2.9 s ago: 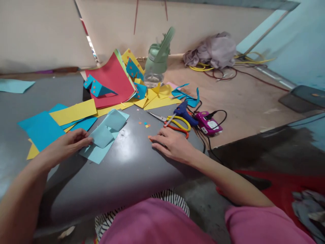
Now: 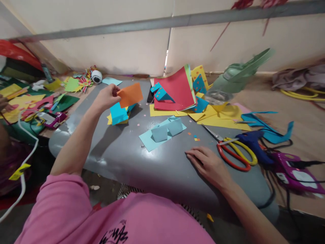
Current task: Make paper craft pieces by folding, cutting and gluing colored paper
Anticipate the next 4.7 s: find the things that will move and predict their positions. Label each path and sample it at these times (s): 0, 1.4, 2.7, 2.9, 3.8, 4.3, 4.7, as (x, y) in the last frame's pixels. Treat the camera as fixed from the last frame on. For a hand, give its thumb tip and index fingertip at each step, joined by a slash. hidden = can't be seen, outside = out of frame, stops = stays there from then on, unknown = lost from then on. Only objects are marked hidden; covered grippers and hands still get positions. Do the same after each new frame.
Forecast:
light blue paper sheet: (157, 139) (149, 130) (146, 118) stops
orange paper sheet: (131, 95) (193, 154) (176, 143) (178, 142) (170, 152) (167, 155) (167, 151)
left hand: (118, 98)/(120, 93) (161, 150)/(160, 138) (165, 157)/(165, 159) (163, 154)/(168, 155) (159, 146)/(163, 148) (155, 166)/(158, 164) (159, 168)/(160, 163)
right hand: (189, 154)/(185, 153) (190, 154)/(189, 152) (184, 130)/(189, 136) (186, 130)/(189, 135) (186, 164)/(189, 149) (174, 176)/(173, 164) (175, 174)/(174, 168)

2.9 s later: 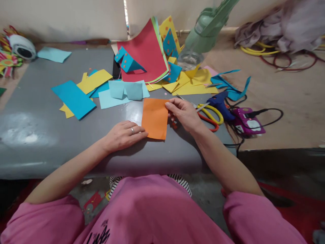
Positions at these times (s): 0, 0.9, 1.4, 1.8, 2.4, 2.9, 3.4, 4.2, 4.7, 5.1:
orange paper sheet: (155, 119) (149, 132) (147, 136) (146, 131) (147, 133) (147, 137) (146, 136) (144, 125) (146, 126) (146, 126)
left hand: (142, 135)/(147, 135) (136, 129)/(141, 129) (136, 150)/(139, 147) (141, 151)/(140, 146) (143, 153)/(140, 147) (146, 159)/(144, 150) (140, 153)/(139, 154) (142, 142)/(140, 143) (141, 140)/(138, 143) (139, 140)/(136, 143)
right hand: (162, 102)/(166, 107) (166, 139)/(167, 123) (157, 153)/(155, 142) (157, 151)/(156, 146) (153, 155)/(156, 150) (154, 158)/(155, 154) (157, 150)/(159, 150) (154, 140)/(155, 140) (155, 140)/(158, 141) (156, 140)/(159, 142)

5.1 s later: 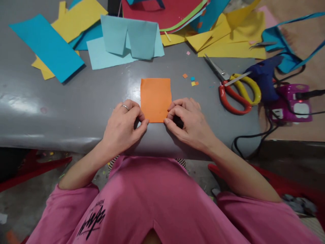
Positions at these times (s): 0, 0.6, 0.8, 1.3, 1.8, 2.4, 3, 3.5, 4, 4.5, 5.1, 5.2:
orange paper sheet: (156, 100) (156, 100) (156, 99) (156, 100) (156, 100) (159, 98) (160, 100) (145, 99) (144, 101) (144, 96) stops
left hand: (144, 118)/(141, 121) (141, 119)/(147, 110) (144, 122)/(153, 120) (150, 131)/(161, 120) (146, 134)/(153, 122) (160, 146)/(162, 125) (160, 145)/(160, 124) (151, 136)/(153, 119) (127, 114)/(133, 112) (149, 123)/(150, 119) (148, 129)/(152, 120) (149, 129)/(152, 119)
right hand: (166, 119)/(170, 121) (167, 119)/(170, 121) (167, 119)/(170, 121) (171, 118)/(171, 118) (169, 130)/(162, 121) (170, 131)/(160, 120) (176, 134)/(171, 122) (176, 127)/(172, 115) (165, 120)/(161, 112) (157, 117)/(157, 115) (172, 108)/(173, 112) (167, 108)/(169, 112)

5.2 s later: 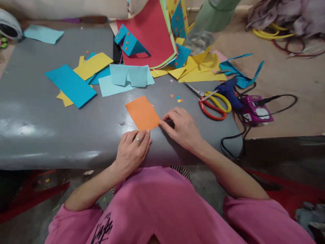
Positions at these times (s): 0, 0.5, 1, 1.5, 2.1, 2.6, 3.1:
orange paper sheet: (143, 113) (141, 117) (135, 118) (135, 117) (151, 119) (164, 114) (166, 107)
scissors with red and yellow handles: (207, 101) (207, 101) (205, 101) (200, 116) (194, 116) (195, 100) (198, 84)
left hand: (149, 139)/(151, 130) (139, 136)/(139, 132) (151, 129)/(148, 131) (154, 132)/(149, 129) (156, 126)/(153, 130) (153, 94)/(153, 100) (155, 101)/(151, 99)
right hand: (162, 121)/(164, 124) (163, 120)/(164, 122) (214, 110)/(216, 103) (207, 125)/(202, 115) (185, 131)/(182, 120) (174, 115)/(183, 107) (178, 94)/(187, 90)

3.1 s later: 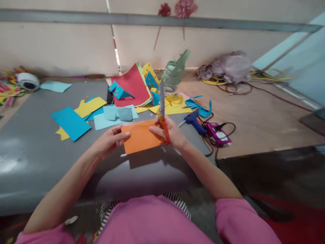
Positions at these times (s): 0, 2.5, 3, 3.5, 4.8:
orange paper sheet: (143, 136) (129, 119) (128, 119) (128, 119) (130, 122)
scissors with red and yellow handles: (163, 119) (146, 145) (145, 145) (144, 144) (151, 146)
left hand: (133, 132)/(132, 130) (124, 113)/(119, 118) (124, 114)/(119, 118) (124, 116)/(120, 119) (125, 117)/(126, 121)
right hand: (148, 127)/(156, 123) (145, 154)/(148, 157) unknown

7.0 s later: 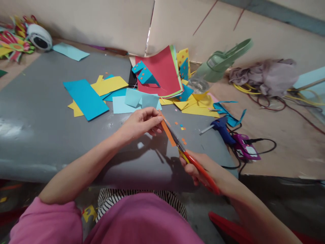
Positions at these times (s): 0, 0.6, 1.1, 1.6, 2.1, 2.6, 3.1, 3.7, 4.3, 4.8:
orange paper sheet: (168, 129) (169, 133) (169, 135) (168, 123) (169, 118) (168, 119) (172, 112) stops
narrow orange paper strip: hidden hidden hidden (165, 121) (161, 115) (154, 112) (161, 122) (165, 128) (166, 127) (167, 131)
scissors with red and yellow handles: (184, 152) (186, 152) (186, 151) (202, 128) (191, 113) (178, 119) (175, 125) (172, 122) stops
left hand: (165, 116)/(161, 121) (170, 120)/(163, 124) (170, 123)/(164, 126) (165, 114)/(158, 119) (158, 106)/(154, 111) (160, 108)/(154, 114) (165, 118)/(159, 122) (171, 126)/(164, 129) (171, 127)/(165, 134) (171, 135)/(167, 136)
right hand: (180, 164)/(186, 167) (179, 163)/(186, 167) (178, 164)/(186, 167) (180, 139)/(186, 140) (167, 125)/(175, 123) (164, 128)/(171, 126) (172, 127)/(167, 125) (164, 133)/(164, 136) (164, 131)/(168, 131) (168, 125)/(168, 129)

